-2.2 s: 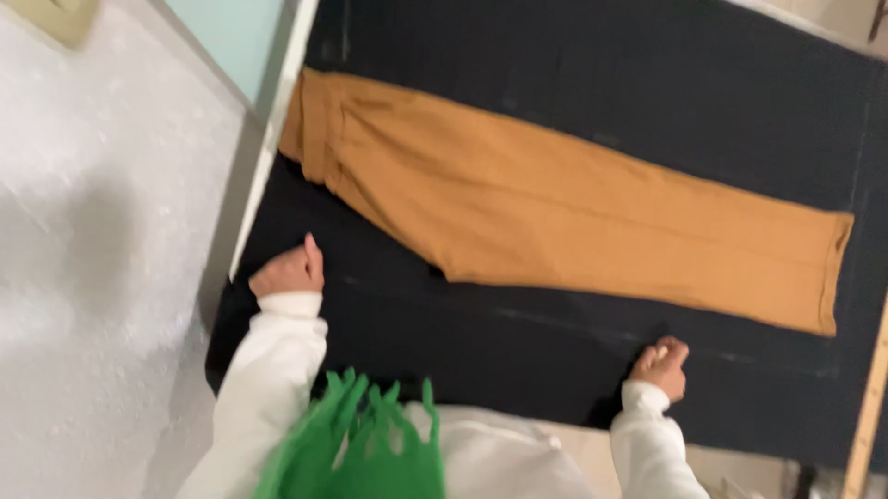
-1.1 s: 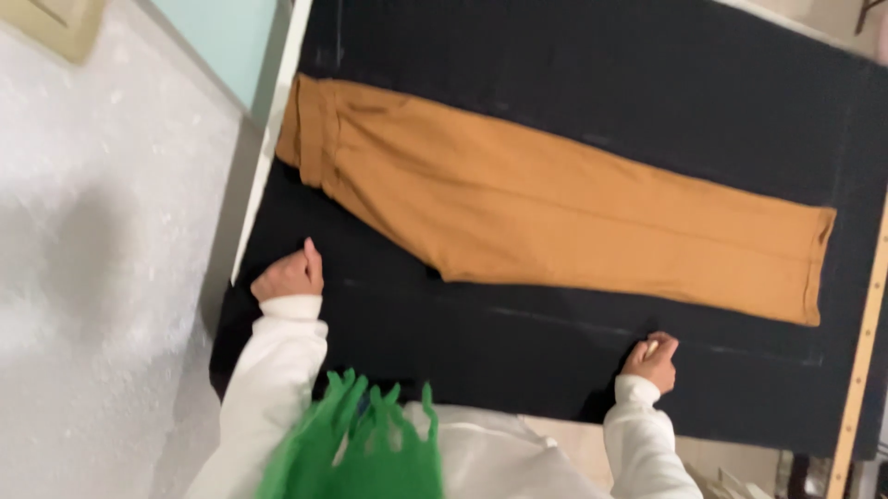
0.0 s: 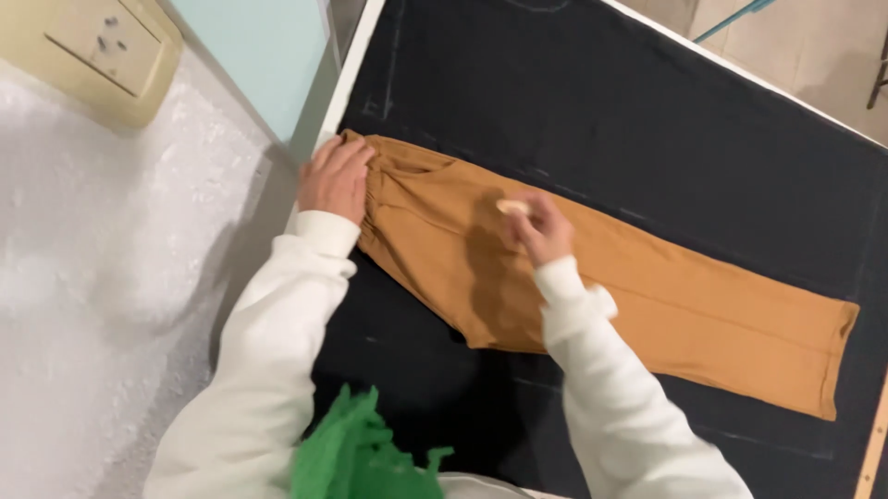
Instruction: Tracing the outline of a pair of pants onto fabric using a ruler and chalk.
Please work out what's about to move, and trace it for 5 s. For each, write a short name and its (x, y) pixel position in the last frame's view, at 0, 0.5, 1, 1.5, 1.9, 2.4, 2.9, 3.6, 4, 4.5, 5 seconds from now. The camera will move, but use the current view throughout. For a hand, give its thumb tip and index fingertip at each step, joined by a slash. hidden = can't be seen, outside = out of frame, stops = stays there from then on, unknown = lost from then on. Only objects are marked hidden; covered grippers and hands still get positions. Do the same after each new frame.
tan pants: (576, 274) (576, 274) (576, 274) (576, 274) (556, 268) (560, 271) (553, 271) (548, 265) stops
small white chalk: (512, 208) (390, 131) (394, 133) (436, 162) (418, 170) (387, 162) (360, 174) (355, 173) (354, 173) (349, 181) (356, 227)
left hand: (360, 169)/(367, 151) (362, 181)/(367, 149) (362, 180)/(367, 150) (307, 188)/(304, 168) (371, 244)/(357, 251) (366, 226)/(347, 220) (366, 239)/(361, 246) (338, 279)/(307, 272) (339, 289)/(309, 271) (337, 290)/(311, 267) (340, 288)/(316, 267)
right hand: (516, 208)/(513, 201) (386, 136)/(394, 125) (388, 134)/(394, 123) (433, 160)/(441, 153) (415, 174)/(416, 167) (383, 166)/(375, 161) (358, 167)/(359, 166) (354, 165)/(356, 167) (356, 166)/(353, 169) (346, 174)/(349, 177) (357, 222)/(340, 201)

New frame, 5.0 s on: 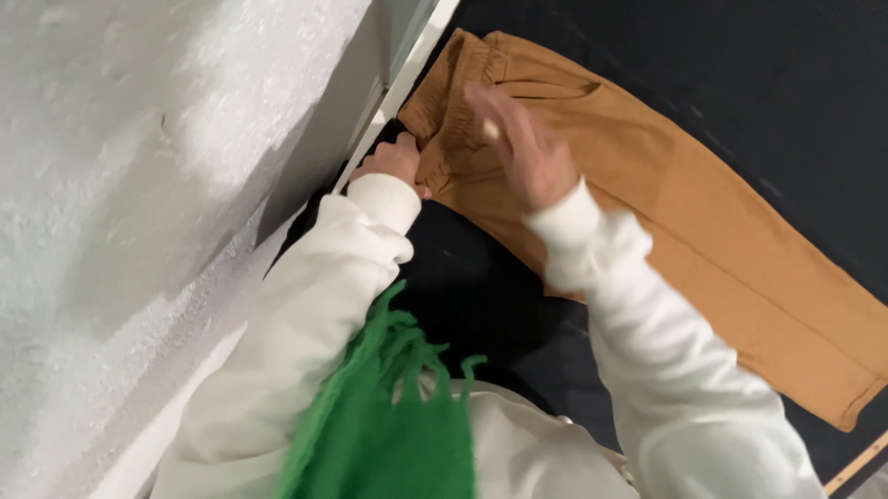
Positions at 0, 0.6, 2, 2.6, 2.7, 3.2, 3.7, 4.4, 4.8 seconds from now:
tan pants: (645, 211) (642, 218) (657, 223) (657, 224) (658, 224) (667, 228) (676, 234) stops
small white chalk: (490, 130) hidden (575, 298) (570, 299) hidden hidden hidden hidden hidden
left hand: (426, 191)/(402, 159) (423, 189)/(404, 153) (431, 191)/(407, 147) (429, 191)/(405, 149) (429, 192)/(405, 148) (429, 192)/(406, 144) (429, 190)/(405, 144) (429, 188)/(405, 142) (430, 186)/(409, 137)
right hand: (491, 124)/(481, 91) (438, 218)/(434, 212) (550, 298)/(571, 276) (543, 301)/(562, 280) (568, 279)/(583, 271) (576, 309)/(595, 286) (584, 313)/(595, 304) (556, 309)/(561, 300) (557, 306)/(567, 303)

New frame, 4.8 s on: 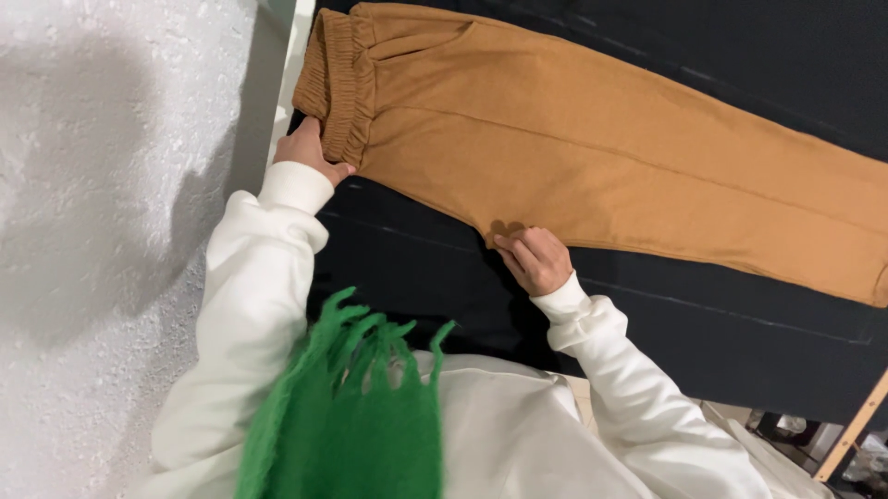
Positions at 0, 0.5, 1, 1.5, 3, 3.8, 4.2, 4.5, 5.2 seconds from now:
tan pants: (576, 143) (578, 142) (580, 144) (561, 145) (613, 164) (571, 156) (578, 139) (586, 146) (586, 146)
left hand: (353, 168)/(320, 128) (352, 168)/(319, 132) (355, 158)/(322, 119) (325, 150)/(293, 117) (496, 227)/(483, 215) (490, 230)/(470, 214) (462, 221)/(460, 214) (480, 235)/(480, 242) (478, 286)/(483, 257)
right hand: (500, 247)/(504, 240) (494, 249)/(498, 231) (495, 244)/(500, 226) (746, 302)/(742, 285) (886, 292)/(878, 304) (859, 260)/(856, 265) outside (736, 176)/(745, 169) (503, 213)/(515, 202)

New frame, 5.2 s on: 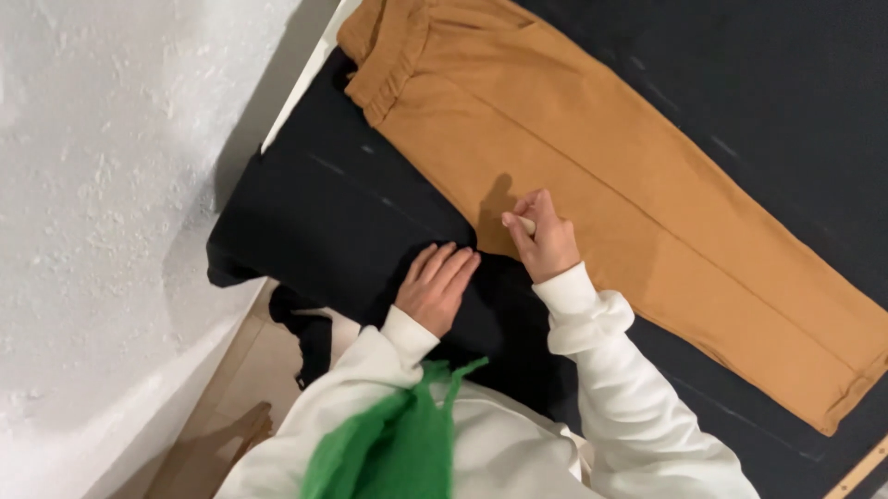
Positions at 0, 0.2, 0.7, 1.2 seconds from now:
small white chalk: (523, 225) (499, 224) (477, 240) (477, 242)
right hand: (505, 218)/(521, 211) (498, 228)/(505, 216) (472, 244)/(471, 230) (474, 244)/(473, 231)

